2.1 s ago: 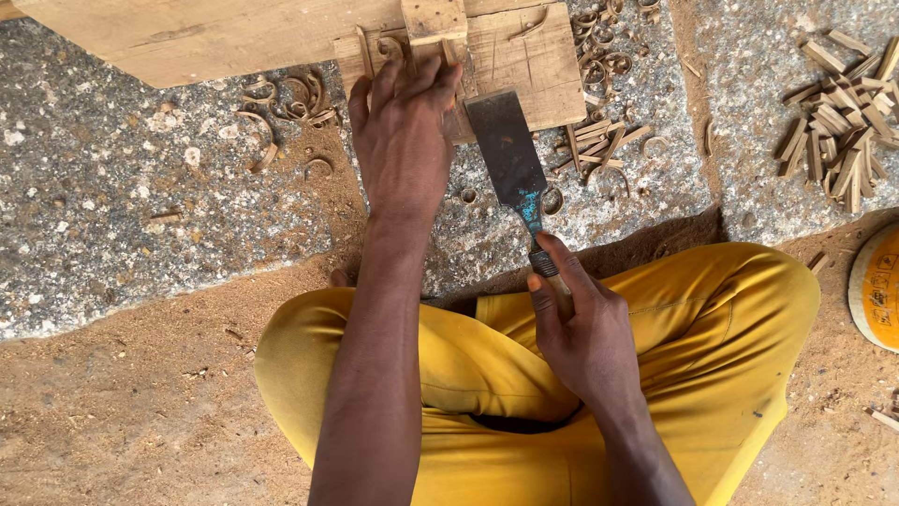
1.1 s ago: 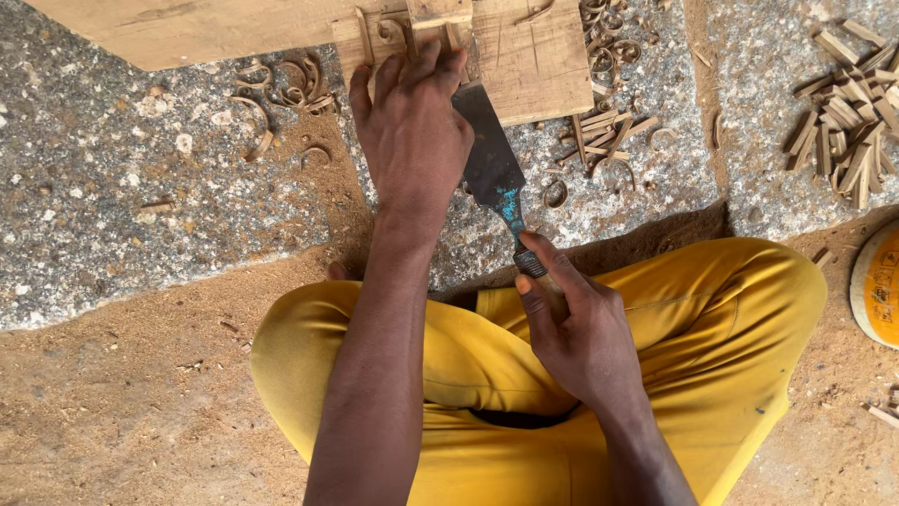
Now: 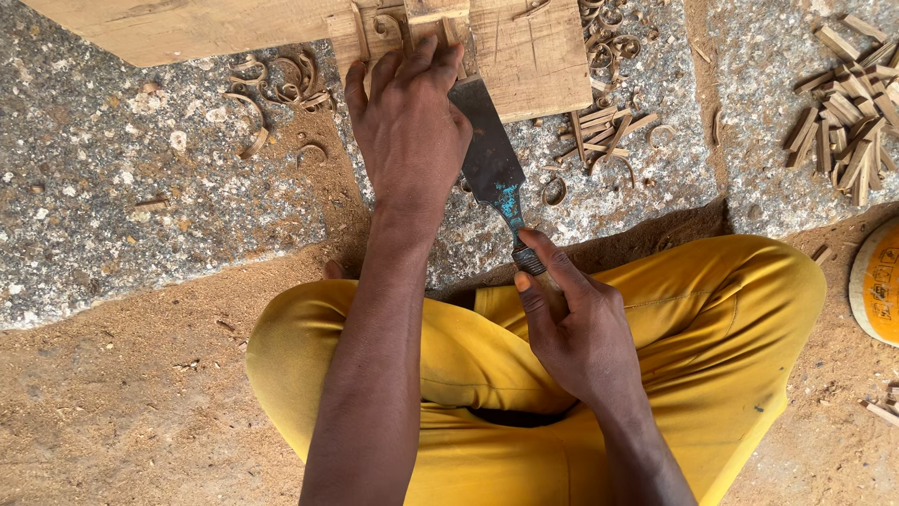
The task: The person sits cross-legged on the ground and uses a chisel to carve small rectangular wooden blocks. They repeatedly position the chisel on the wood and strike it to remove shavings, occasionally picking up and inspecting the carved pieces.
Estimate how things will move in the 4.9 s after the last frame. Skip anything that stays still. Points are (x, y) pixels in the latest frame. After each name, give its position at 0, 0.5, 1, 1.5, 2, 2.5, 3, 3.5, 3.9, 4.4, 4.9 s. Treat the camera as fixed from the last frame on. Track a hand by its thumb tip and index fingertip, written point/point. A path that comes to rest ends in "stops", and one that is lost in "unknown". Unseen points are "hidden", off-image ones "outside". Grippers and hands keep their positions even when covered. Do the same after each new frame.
wide chisel with wooden handle: (510, 208) (512, 204) (495, 196) (468, 139) (526, 154) (541, 115) (566, 136) (580, 158) (558, 189) (545, 209) (509, 199)
small rectangular wooden stick: (449, 32) (446, 33) (451, 53) (451, 53) (451, 53) (457, 36) (456, 36) (454, 36) (453, 36) (454, 32) (446, 31)
left hand: (438, 100)/(450, 49) (432, 98)/(446, 47) (581, 181)/(633, 147) (541, 103)/(582, 89) (412, 67)/(417, 41) (457, 96)/(467, 67) (471, 74)/(465, 46) (459, 80)/(465, 53) (441, 85)/(454, 54) (418, 96)/(456, 54) (428, 99)/(448, 49)
right hand: (518, 282)/(524, 231) (523, 277)/(526, 224) (515, 278)/(524, 231) (476, 215)/(475, 162) (524, 235)/(530, 180) (543, 189)/(559, 137) (563, 207)/(575, 161) (578, 227)/(594, 185) (561, 256)/(574, 217) (549, 281)/(561, 235) (516, 270)/(524, 218)

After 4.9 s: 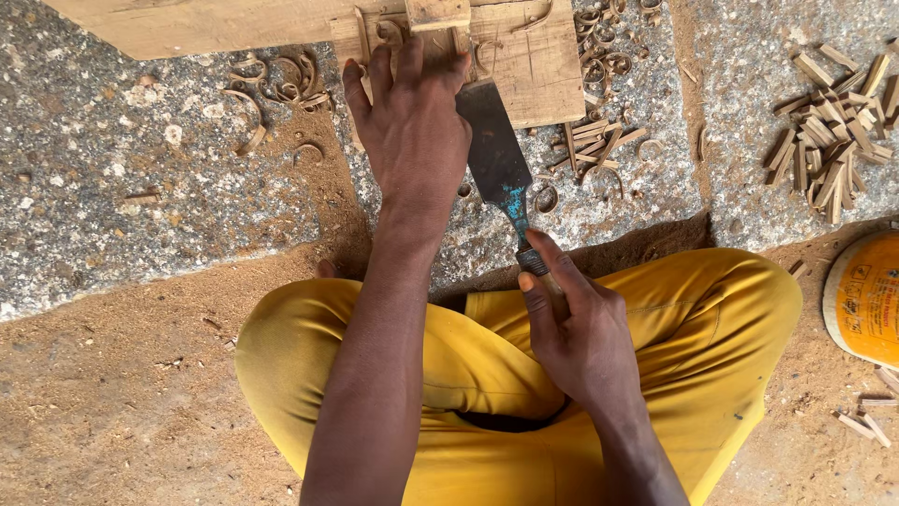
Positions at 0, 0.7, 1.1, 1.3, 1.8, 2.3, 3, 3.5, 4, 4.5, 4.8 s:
wide chisel with wooden handle: (517, 211) (486, 173) (502, 160) (549, 193) (533, 206) (521, 200) (542, 182) (556, 231) (558, 227) (579, 174) (592, 168)
small rectangular wooden stick: (459, 45) (460, 52) (461, 56) (461, 58) (468, 42) (464, 57) (466, 62) (406, 2) hidden hidden hidden
left hand: (437, 109)/(459, 62) (482, 147)/(489, 112) (450, 117)/(461, 54) (431, 92)/(445, 40) (446, 107)/(470, 66) (485, 146)/(502, 122) (465, 98)/(461, 49) (403, 41)/(416, 7) (404, 55)/(416, 31) (423, 69)/(439, 55) (455, 69)/(468, 58)
right hand: (522, 281)/(531, 230) (497, 240)/(496, 203) (518, 238)/(519, 187) (553, 267)/(561, 220) (539, 274)/(546, 226) (526, 269)/(531, 217) (537, 247)/(538, 207) (556, 292)/(567, 256) (555, 287)/(565, 250) (575, 233)/(585, 197) (582, 231)/(596, 195)

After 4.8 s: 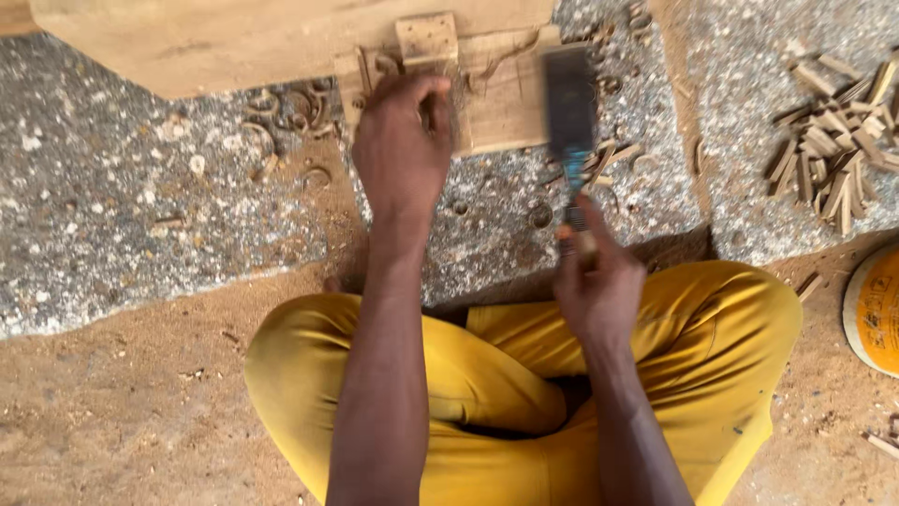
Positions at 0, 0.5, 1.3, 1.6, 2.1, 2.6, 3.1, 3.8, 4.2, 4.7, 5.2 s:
wide chisel with wooden handle: (573, 171) (524, 167) (553, 180) (550, 189) (817, 208) (844, 219) (822, 213) (816, 207) (802, 208) (791, 205) (806, 222)
small rectangular wooden stick: hidden (393, 47) (423, 71) (432, 82) (463, 103) (535, 160) (547, 163) (534, 175) (531, 171) (538, 184) (564, 190)
left hand: (431, 86)/(442, 76) (391, 85)/(398, 68) (414, 109)/(414, 69) (427, 106)/(438, 70) (475, 110)/(476, 86) (542, 176)/(558, 150) (569, 178)/(558, 168) (558, 174)/(562, 147) (548, 167)/(560, 138) (584, 174)/(585, 138) (542, 152)/(546, 128)
right hand: (567, 233)/(579, 197) (531, 226)/(538, 191) (549, 237)/(562, 205) (550, 245)/(560, 212) (780, 272)/(797, 243) (820, 280)/(826, 255) (792, 274)/(816, 242) (799, 273)/(814, 236) (791, 275)/(806, 237) (783, 272)/(792, 235) (757, 292)/(788, 252)

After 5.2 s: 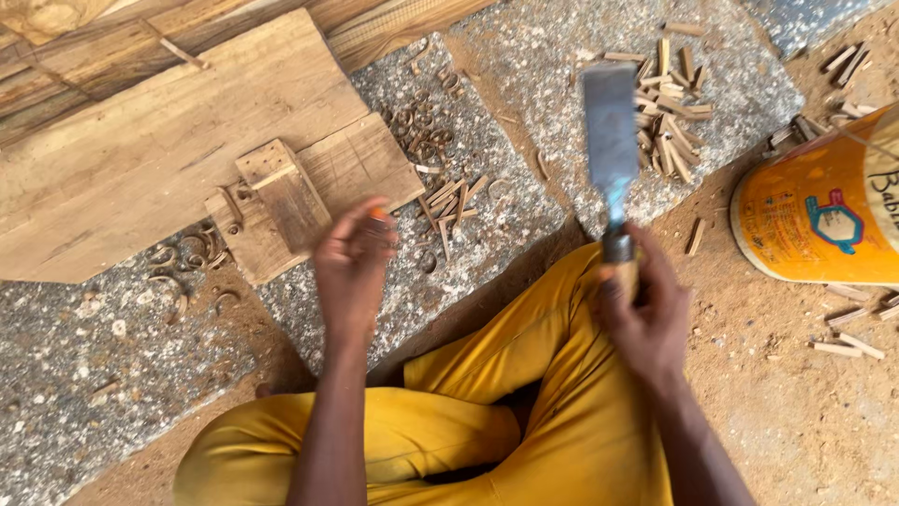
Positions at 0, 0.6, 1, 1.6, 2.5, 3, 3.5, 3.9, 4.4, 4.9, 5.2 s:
wide chisel with wooden handle: (615, 200) (441, 281) (390, 335) (383, 338) (399, 332) (458, 282) (450, 287) (451, 291) (430, 300) (396, 295) (360, 294)
small rectangular wooden stick: hidden hidden hidden (406, 315) (382, 349) (222, 216) (248, 197) (264, 189) (262, 188) stops
left hand: (385, 222)/(385, 201) (443, 252)/(456, 236) (378, 301)/(397, 291) (385, 300)/(396, 264) (425, 338)/(426, 319) (213, 200)/(202, 173) (249, 197)/(236, 181) (286, 221)/(297, 212) (289, 224)/(291, 197) (297, 239)/(292, 201) (294, 235)/(293, 199)
right hand: (602, 270)/(620, 227) (654, 195)/(647, 185) (638, 157)/(647, 159) (450, 327)/(442, 312) (427, 391)/(422, 347) (463, 346)/(462, 333) (455, 344)/(456, 342) (456, 349)/(456, 344) (441, 362)/(449, 339) (411, 356)/(429, 311) (384, 356)/(376, 294)

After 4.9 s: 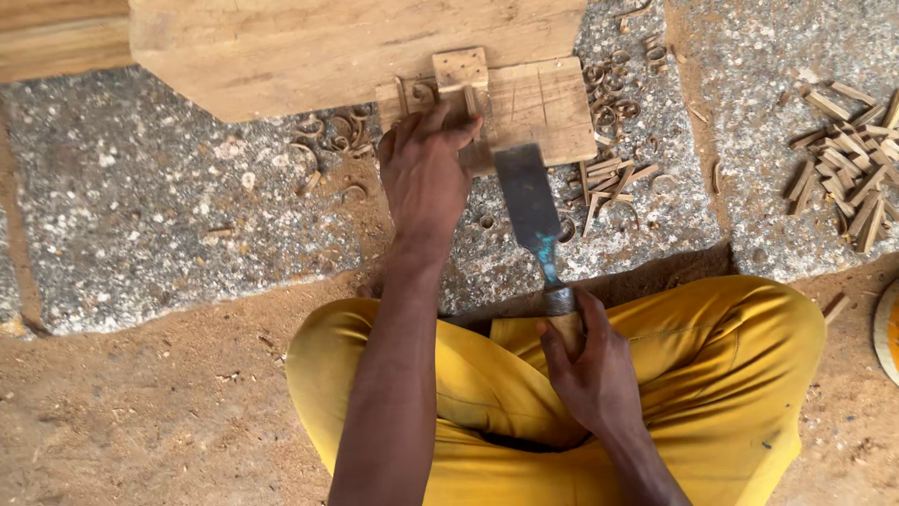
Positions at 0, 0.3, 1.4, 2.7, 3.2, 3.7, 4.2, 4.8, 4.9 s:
wide chisel with wooden handle: (546, 260) (524, 246) (506, 248) (508, 244) (496, 239) (484, 184) (534, 219) (558, 267) (562, 264)
left hand: (460, 166)/(474, 126) (457, 161)/(474, 124) (462, 156)/(472, 122) (462, 149)/(470, 119) (492, 209)/(492, 184) (485, 166)/(486, 143) (439, 139)/(447, 105) (454, 153)/(475, 111) (445, 153)/(474, 108)
right hand: (543, 325)/(572, 288) (526, 315)/(544, 252) (512, 318)/(522, 262) (512, 314)/(521, 258) (506, 311)/(513, 258) (489, 257)/(492, 220) (526, 285)/(533, 236) (552, 323)/(567, 285) (556, 319)/(571, 282)

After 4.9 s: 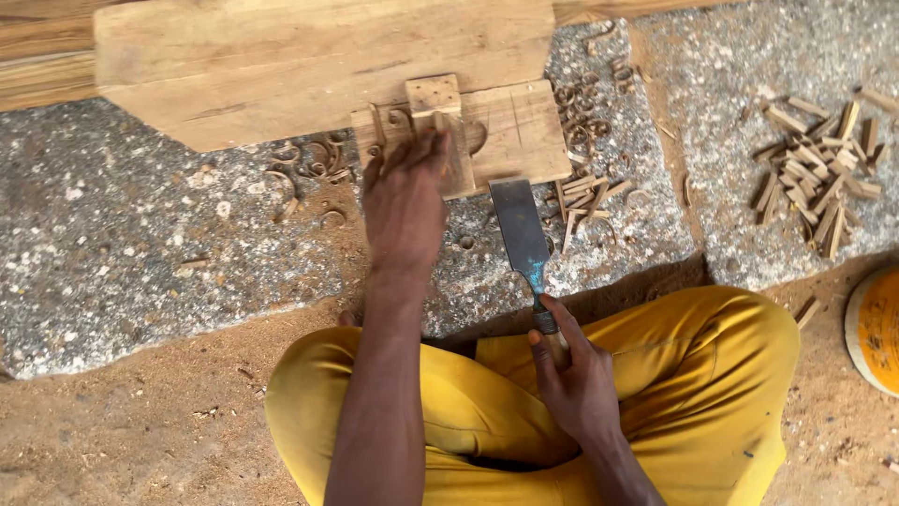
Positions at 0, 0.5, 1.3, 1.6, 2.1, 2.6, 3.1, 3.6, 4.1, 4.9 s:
wide chisel with wooden handle: (535, 281) (530, 277) (520, 270) (515, 271) (493, 266) (492, 265) (491, 260) (480, 260) (455, 209) (502, 265)
left hand: (416, 179)/(441, 135) (442, 170)/(442, 142) (429, 177)/(447, 144) (425, 177)/(446, 148) (439, 193)/(446, 140) (440, 190)/(444, 141) (440, 190)/(442, 139) (479, 225)/(477, 196) (459, 191)/(456, 151) (431, 174)/(447, 146)
right hand: (533, 335)/(545, 298) (532, 336)/(542, 299) (520, 331)/(532, 287) (518, 336)/(528, 286) (495, 331)/(506, 279) (495, 331)/(505, 280) (494, 325)/(503, 274) (494, 327)/(495, 275) (464, 276)/(462, 240) (504, 328)/(511, 280)

